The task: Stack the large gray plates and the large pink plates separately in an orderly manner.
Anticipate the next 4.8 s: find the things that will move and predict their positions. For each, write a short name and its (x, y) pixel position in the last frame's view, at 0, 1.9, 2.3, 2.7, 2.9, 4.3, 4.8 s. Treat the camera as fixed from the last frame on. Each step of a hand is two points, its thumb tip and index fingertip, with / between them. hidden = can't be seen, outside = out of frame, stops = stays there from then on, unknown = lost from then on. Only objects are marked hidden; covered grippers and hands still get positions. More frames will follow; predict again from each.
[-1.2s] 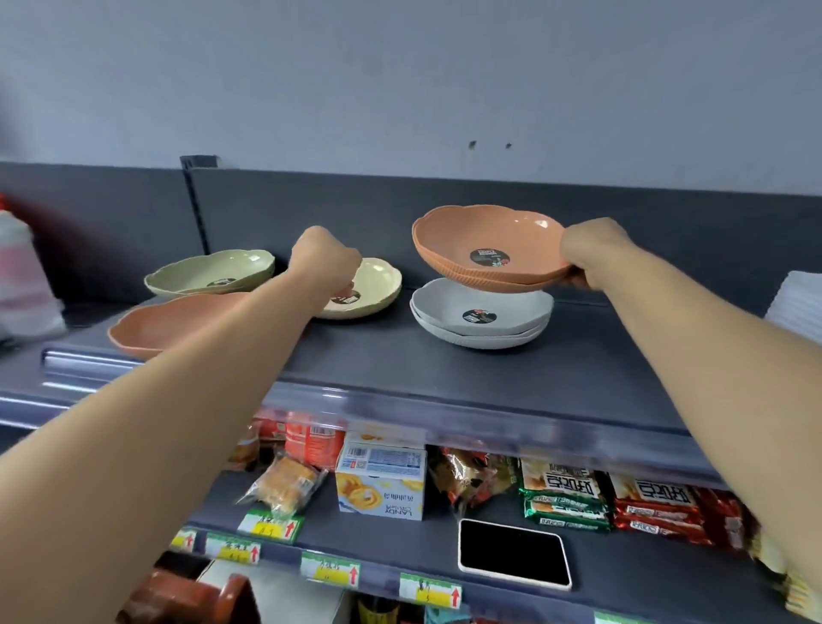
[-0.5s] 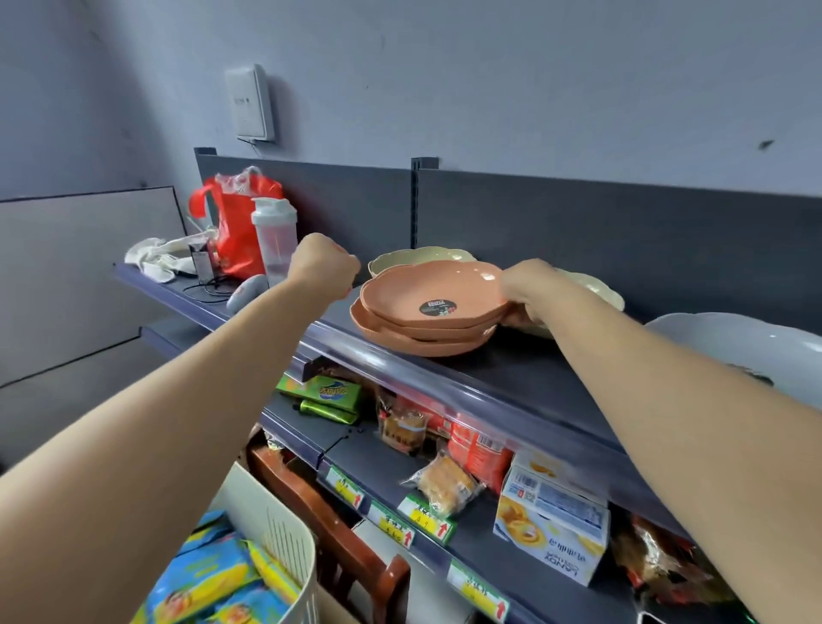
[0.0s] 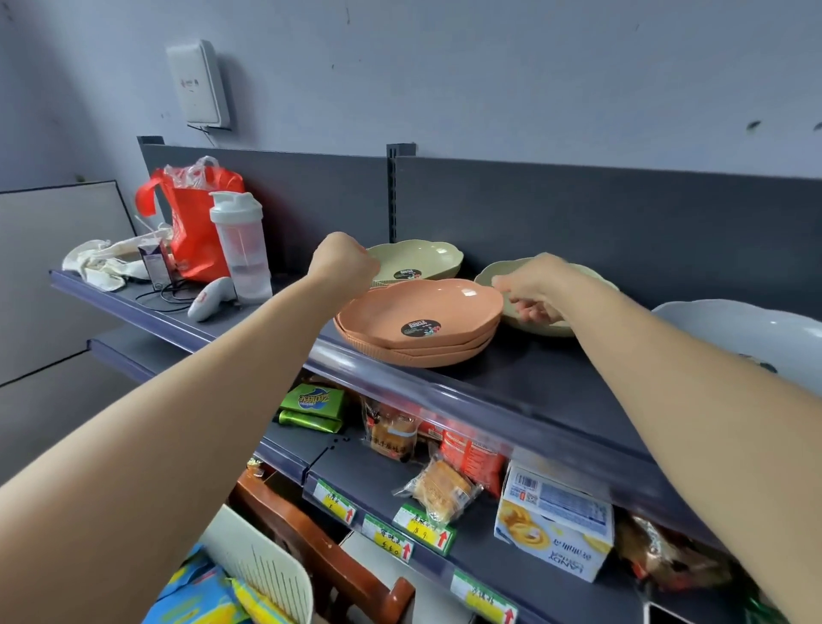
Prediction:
green scalloped plate: (411, 261) hidden (412, 257) (407, 257) (406, 257) (551, 278) (560, 289)
green scalloped plate: (459, 239) (459, 239) (459, 239) (429, 242) (418, 250) (550, 315) (551, 326)
left hand: (359, 268)/(369, 264) (360, 239)/(371, 244) (351, 259)/(355, 266) (361, 261)/(353, 274) (360, 268)/(358, 275) (481, 266)/(489, 267) (462, 263)/(448, 256)

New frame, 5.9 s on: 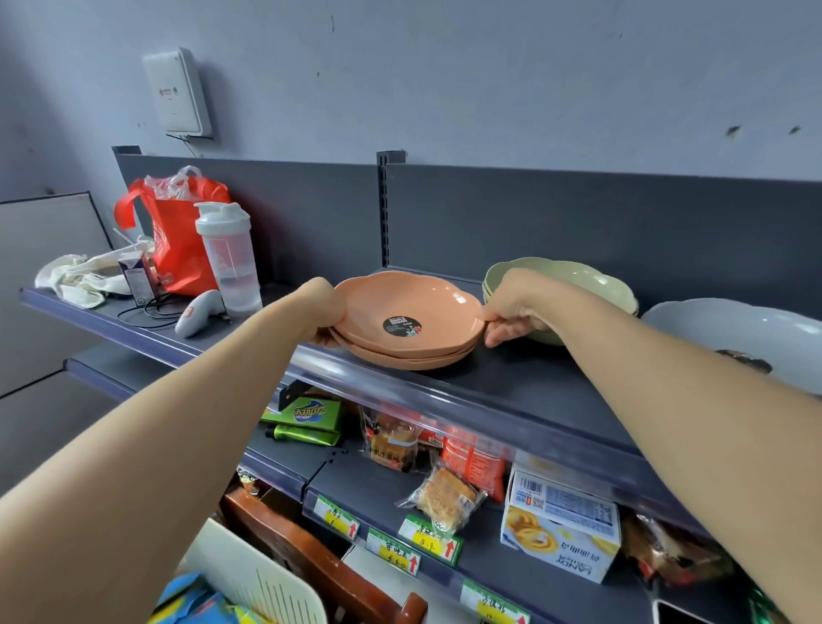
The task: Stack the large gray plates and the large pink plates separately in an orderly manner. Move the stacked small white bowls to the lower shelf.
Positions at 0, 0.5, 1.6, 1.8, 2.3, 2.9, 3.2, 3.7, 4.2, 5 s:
single pink scalloped plate: (406, 363) (413, 341) (413, 341) (413, 341) hidden hidden hidden hidden hidden hidden
left hand: (328, 314)/(342, 321) (358, 294)/(342, 283) (708, 352)/(725, 360) (783, 327)/(809, 341) outside outside outside outside outside unknown
right hand: (483, 316)/(483, 331) (584, 287)/(587, 299) outside outside unknown

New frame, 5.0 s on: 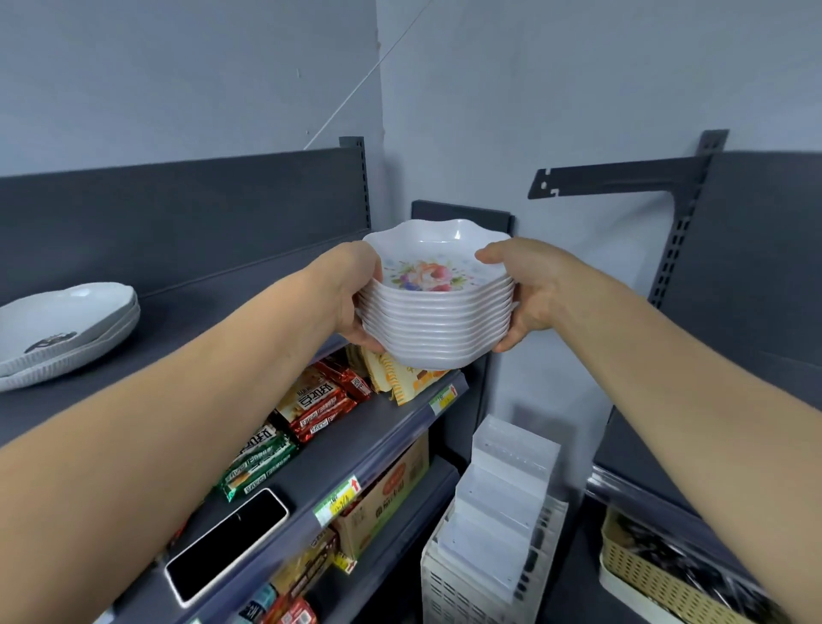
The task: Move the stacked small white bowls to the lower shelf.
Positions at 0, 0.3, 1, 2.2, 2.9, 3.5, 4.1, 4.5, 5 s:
stack of white floral bowls: (435, 292) (534, 310) outside hidden hidden hidden hidden hidden hidden
left hand: (372, 289)/(392, 293) (483, 301)/(489, 302) outside unknown
right hand: (476, 264)/(476, 275) (579, 287)/(581, 302) outside unknown

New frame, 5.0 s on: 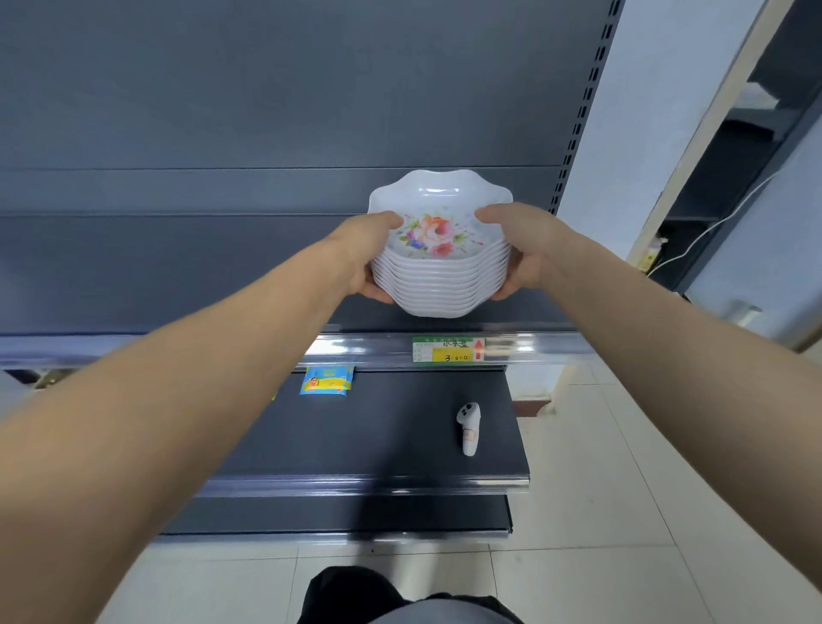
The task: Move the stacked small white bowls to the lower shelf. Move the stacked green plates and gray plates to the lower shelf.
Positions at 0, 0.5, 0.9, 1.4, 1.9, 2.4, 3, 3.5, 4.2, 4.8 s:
left hand: (402, 224)/(405, 236) (405, 231)/(410, 228) (408, 228)/(414, 227) (417, 224)/(418, 225) (383, 136)/(365, 118) (114, 135)/(99, 103) outside unknown
right hand: (473, 225)/(476, 231) (478, 218)/(480, 226) (477, 218)/(477, 224) (477, 217)/(476, 222) (449, 152)/(471, 138) (229, 135)/(247, 123) outside unknown

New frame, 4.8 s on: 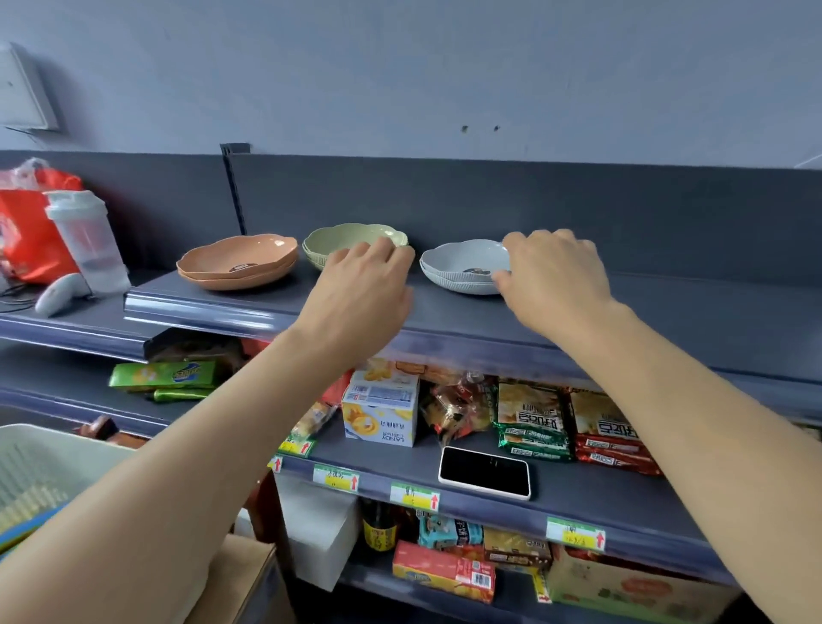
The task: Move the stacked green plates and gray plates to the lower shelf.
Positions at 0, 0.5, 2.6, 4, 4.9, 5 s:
green scalloped plate: (349, 239) (349, 239) (349, 239) (349, 243) (451, 241) (481, 250)
green scalloped plate: hidden (347, 242) (347, 242) (339, 254) (422, 276) (454, 292)
green scalloped plate: hidden (346, 249) (346, 249) (343, 261) (425, 282) (456, 300)
stack of gray plates: (465, 266) (465, 266) (469, 251) (434, 237) (560, 254) (600, 273)
left hand: (401, 279)/(398, 263) (407, 259)/(400, 251) (421, 258)/(422, 256) (347, 256)/(340, 260) (421, 268)/(428, 255) (449, 276)/(456, 263)
right hand: (502, 261)/(517, 251) (492, 249)/(510, 247) (518, 262)/(508, 262) (476, 251)/(482, 243) (618, 291)/(622, 282) (670, 316)/(674, 304)

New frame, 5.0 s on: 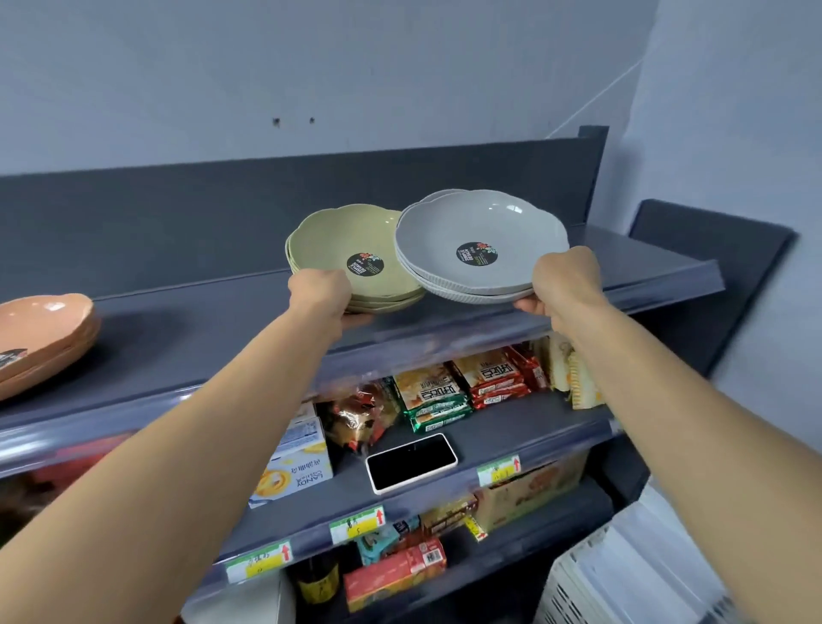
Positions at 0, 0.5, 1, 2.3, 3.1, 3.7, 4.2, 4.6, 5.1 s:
green scalloped plate: (353, 250) (557, 302) outside hidden outside hidden hidden hidden hidden
green scalloped plate: (375, 301) (567, 362) outside hidden outside hidden hidden hidden hidden
green scalloped plate: (376, 309) (567, 370) outside hidden outside hidden hidden hidden hidden
stack of gray plates: (479, 246) (706, 307) outside hidden hidden hidden hidden hidden hidden
left hand: (335, 285)/(332, 269) (534, 335)/(533, 321) (775, 397)/(797, 382) unknown
right hand: (543, 268)/(537, 258) outside/(804, 334) outside unknown

